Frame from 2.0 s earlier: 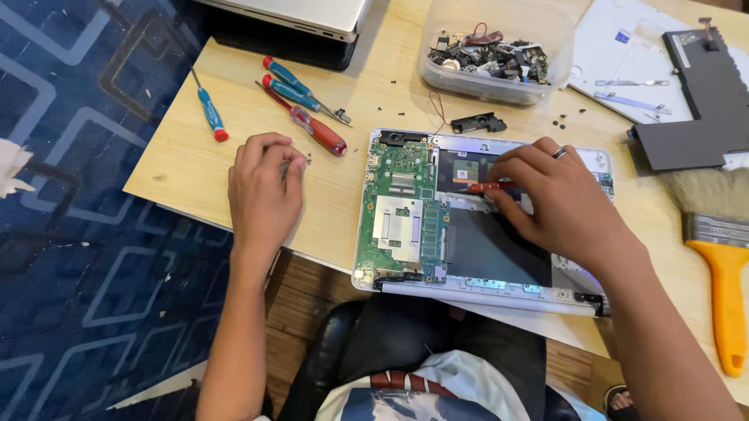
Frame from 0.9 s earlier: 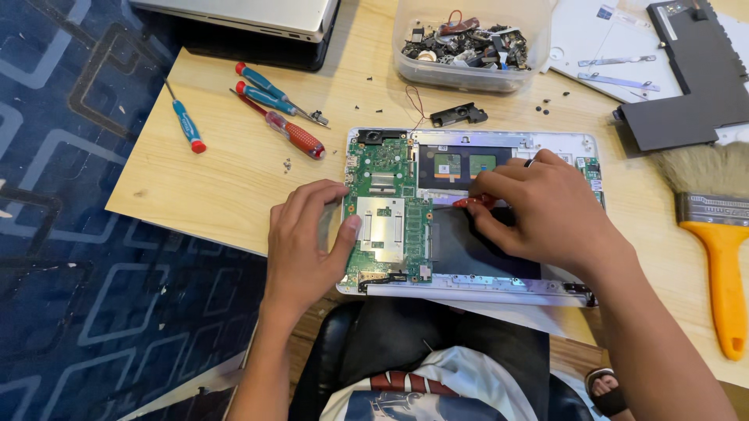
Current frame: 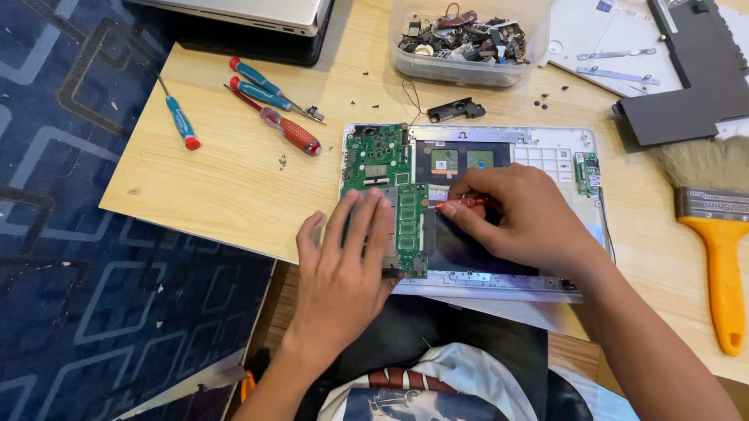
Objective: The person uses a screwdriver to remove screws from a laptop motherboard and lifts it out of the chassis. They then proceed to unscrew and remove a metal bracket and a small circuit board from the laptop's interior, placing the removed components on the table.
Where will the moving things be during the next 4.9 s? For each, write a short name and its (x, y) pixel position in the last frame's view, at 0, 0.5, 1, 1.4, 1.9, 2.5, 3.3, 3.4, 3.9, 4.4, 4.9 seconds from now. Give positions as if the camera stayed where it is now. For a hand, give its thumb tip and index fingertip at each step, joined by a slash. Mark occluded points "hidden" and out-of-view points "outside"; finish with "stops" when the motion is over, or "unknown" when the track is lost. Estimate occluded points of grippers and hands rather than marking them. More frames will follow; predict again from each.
small red precision screwdriver: (461, 203) (480, 185) (440, 193) (439, 194) (435, 199) (434, 201) (435, 201) (435, 201) (435, 201) (450, 189) (467, 168)
green laptop motherboard: (384, 205) (384, 205) (384, 205) (384, 205) (384, 205) (384, 205) (384, 205) (384, 205) (384, 205) (385, 210) (397, 215)
left hand: (391, 266)/(388, 204) (396, 264)/(398, 219) (324, 247)/(327, 213) (348, 227)/(359, 199) (401, 273)/(398, 269) (399, 268)/(398, 265) (405, 276)/(400, 276) (404, 277)/(402, 281) (387, 289)/(377, 287) (382, 295)/(360, 274) (378, 303)/(357, 262)
right hand: (445, 208)/(451, 213) (459, 199)/(508, 209) (432, 218)/(444, 198) (430, 218)/(442, 220) (426, 218)/(451, 226) (427, 221)/(451, 225) (428, 220)/(449, 225) (429, 219)/(449, 223) (429, 217)/(444, 226) (437, 207)/(448, 218) (457, 187)/(454, 202)

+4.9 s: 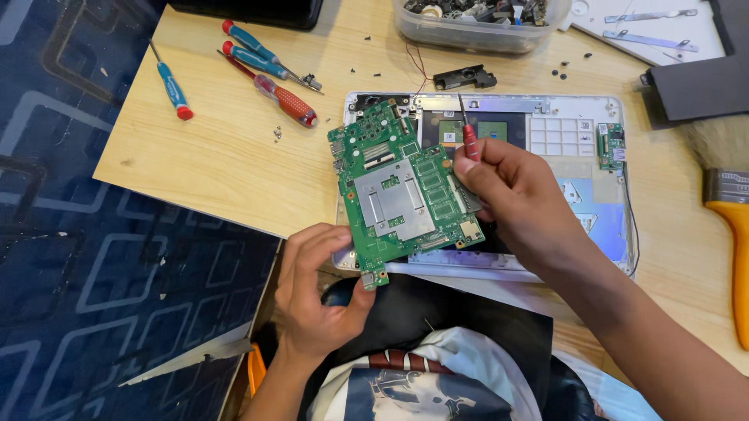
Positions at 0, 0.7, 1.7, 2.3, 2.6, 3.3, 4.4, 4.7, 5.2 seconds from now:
small red precision screwdriver: (469, 140) (488, 126) (464, 148) (458, 151) (457, 151) (455, 154) (452, 154) (447, 160) (461, 143)
green laptop motherboard: (394, 191) (387, 158) (389, 184) (395, 183) (396, 182) (396, 185) (394, 184) (391, 183) (400, 176)
left hand: (366, 282)/(346, 239) (322, 180)/(334, 158) (320, 155)/(339, 144) (362, 152)/(386, 141) (376, 163)/(371, 155) (364, 171)/(366, 158) (387, 135)/(380, 145) (383, 134)/(377, 138) (376, 102)/(379, 109)
right hand: (459, 161)/(454, 177) (472, 156)/(462, 147) (444, 179)/(434, 154) (445, 178)/(439, 159) (446, 177)/(440, 157) (455, 180)/(442, 156) (456, 175)/(441, 154) (452, 183)/(439, 156) (458, 171)/(444, 133)

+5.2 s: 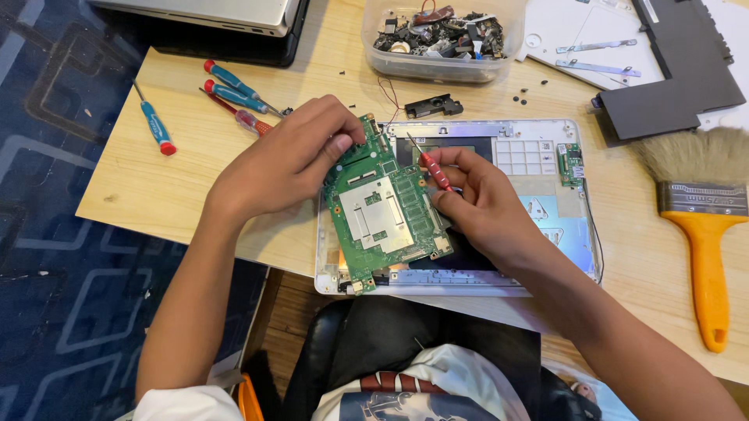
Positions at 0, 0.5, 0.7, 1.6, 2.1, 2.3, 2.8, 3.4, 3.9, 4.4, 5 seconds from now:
small red precision screwdriver: (434, 170) (509, 112) (515, 106) (720, 42) outside outside outside outside (653, 39) (565, 87) (571, 81)
green laptop motherboard: (379, 203) (442, 118) (448, 104) (613, 35) (725, 44) (722, 46) (673, 57) (666, 54) (661, 29) stops
white open laptop chassis: (454, 208) (454, 208) (451, 209) (450, 217) (445, 211) (447, 215) (448, 231) (450, 221) stops
left hand: (352, 139)/(355, 144) (341, 151)/(350, 131) (362, 198)/(366, 160) (400, 106)/(392, 114) (488, 137)/(469, 123) (483, 138)/(472, 128) (493, 145)/(493, 140) (437, 61)/(437, 65) (468, 122)/(456, 119) (466, 157)/(452, 140) (468, 155)/(453, 139)
right hand: (434, 196)/(419, 161) (506, 149)/(494, 105) (510, 140)/(496, 97) (696, 62)/(697, 34) outside outside outside (738, 64)/outside (646, 40)/(640, 34) (562, 85)/(563, 93) (572, 80)/(575, 86)

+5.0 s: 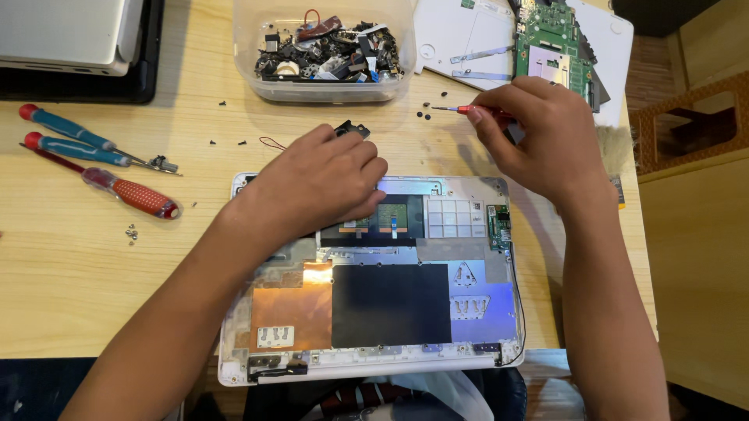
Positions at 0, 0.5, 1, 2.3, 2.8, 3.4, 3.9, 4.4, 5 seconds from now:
small red precision screwdriver: (470, 110) (467, 113) (464, 119) (467, 166) (468, 174) (458, 177) (455, 182) (444, 193) (446, 197)
left hand: (381, 192)/(363, 176) (334, 108)/(316, 116) (361, 141)/(337, 136) (357, 132)/(336, 137) (358, 135)/(335, 141) (364, 143)/(344, 147) (377, 174)/(352, 160) (386, 202)/(357, 171) (385, 200)/(358, 173)
right hand: (472, 110)/(475, 113) (466, 114)/(475, 115) (465, 122)/(473, 119) (465, 162)/(480, 166) (464, 176)/(480, 173) (452, 175)/(472, 174) (449, 181)/(471, 178) (435, 202)/(448, 195) (437, 202)/(458, 197)

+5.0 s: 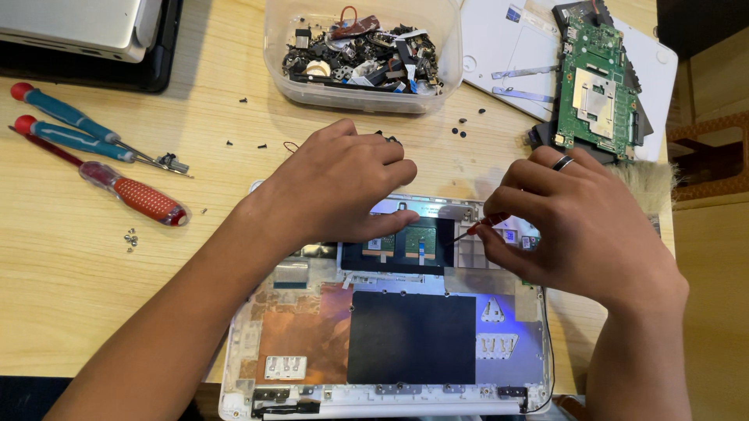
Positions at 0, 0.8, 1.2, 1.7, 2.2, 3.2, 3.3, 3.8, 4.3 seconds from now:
small red precision screwdriver: (483, 225) (480, 190) (481, 193) (483, 194) (485, 193) (485, 192) (485, 192) (492, 192) (526, 210)
thin black strip: (393, 269) (393, 269) (393, 269) (393, 269) (422, 274) (422, 275) (424, 273) (471, 287) (478, 281)
left hand: (412, 219)/(385, 188) (396, 278)/(387, 258) (391, 271)/(381, 256) (398, 267)/(388, 261) (428, 259)/(436, 249) (456, 257)/(459, 254) (459, 254)/(462, 255) (478, 282)/(481, 282) (482, 280)/(487, 273)
right hand: (473, 230)/(496, 226) (482, 190)/(500, 187) (486, 191)/(499, 188) (489, 190)/(500, 186) (493, 190)/(505, 186) (492, 185)/(504, 186) (493, 185)/(506, 185) (501, 188)/(515, 184) (500, 250)/(522, 235)

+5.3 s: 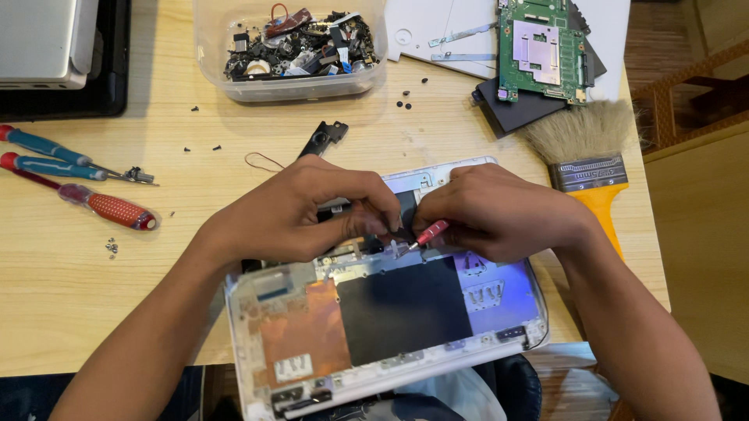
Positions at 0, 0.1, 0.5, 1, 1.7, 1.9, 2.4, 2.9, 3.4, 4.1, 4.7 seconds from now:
small red precision screwdriver: (432, 232) (437, 235) (408, 225) (405, 221) (449, 194) (470, 176) (493, 153) (525, 158) (533, 165) (497, 141) (420, 212)
white open laptop chassis: (382, 277) (392, 279) (371, 273) (354, 263) (351, 262) stops
thin black strip: (380, 242) (385, 254) (379, 234) (357, 226) (408, 226) (462, 212) (512, 138) (459, 195) (503, 209) (529, 268) (529, 268)
left hand: (383, 219)/(396, 226) (384, 225)/(397, 234) (384, 231)/(391, 194) (354, 234)/(382, 204) (365, 237)/(386, 213) (366, 235)/(387, 212) (367, 234)/(386, 211) (369, 233)/(385, 211) (371, 234)/(384, 216) (364, 223)/(381, 209) (372, 219)/(356, 207)
right hand: (430, 239)/(434, 242) (434, 247)/(443, 247) (424, 231)/(433, 234) (416, 223)/(430, 233) (441, 222)/(443, 228) (461, 218)/(465, 216) (497, 194)/(483, 195) (520, 187)/(519, 195) (505, 196)/(561, 187) (516, 142)/(502, 159) (420, 212)/(429, 213)

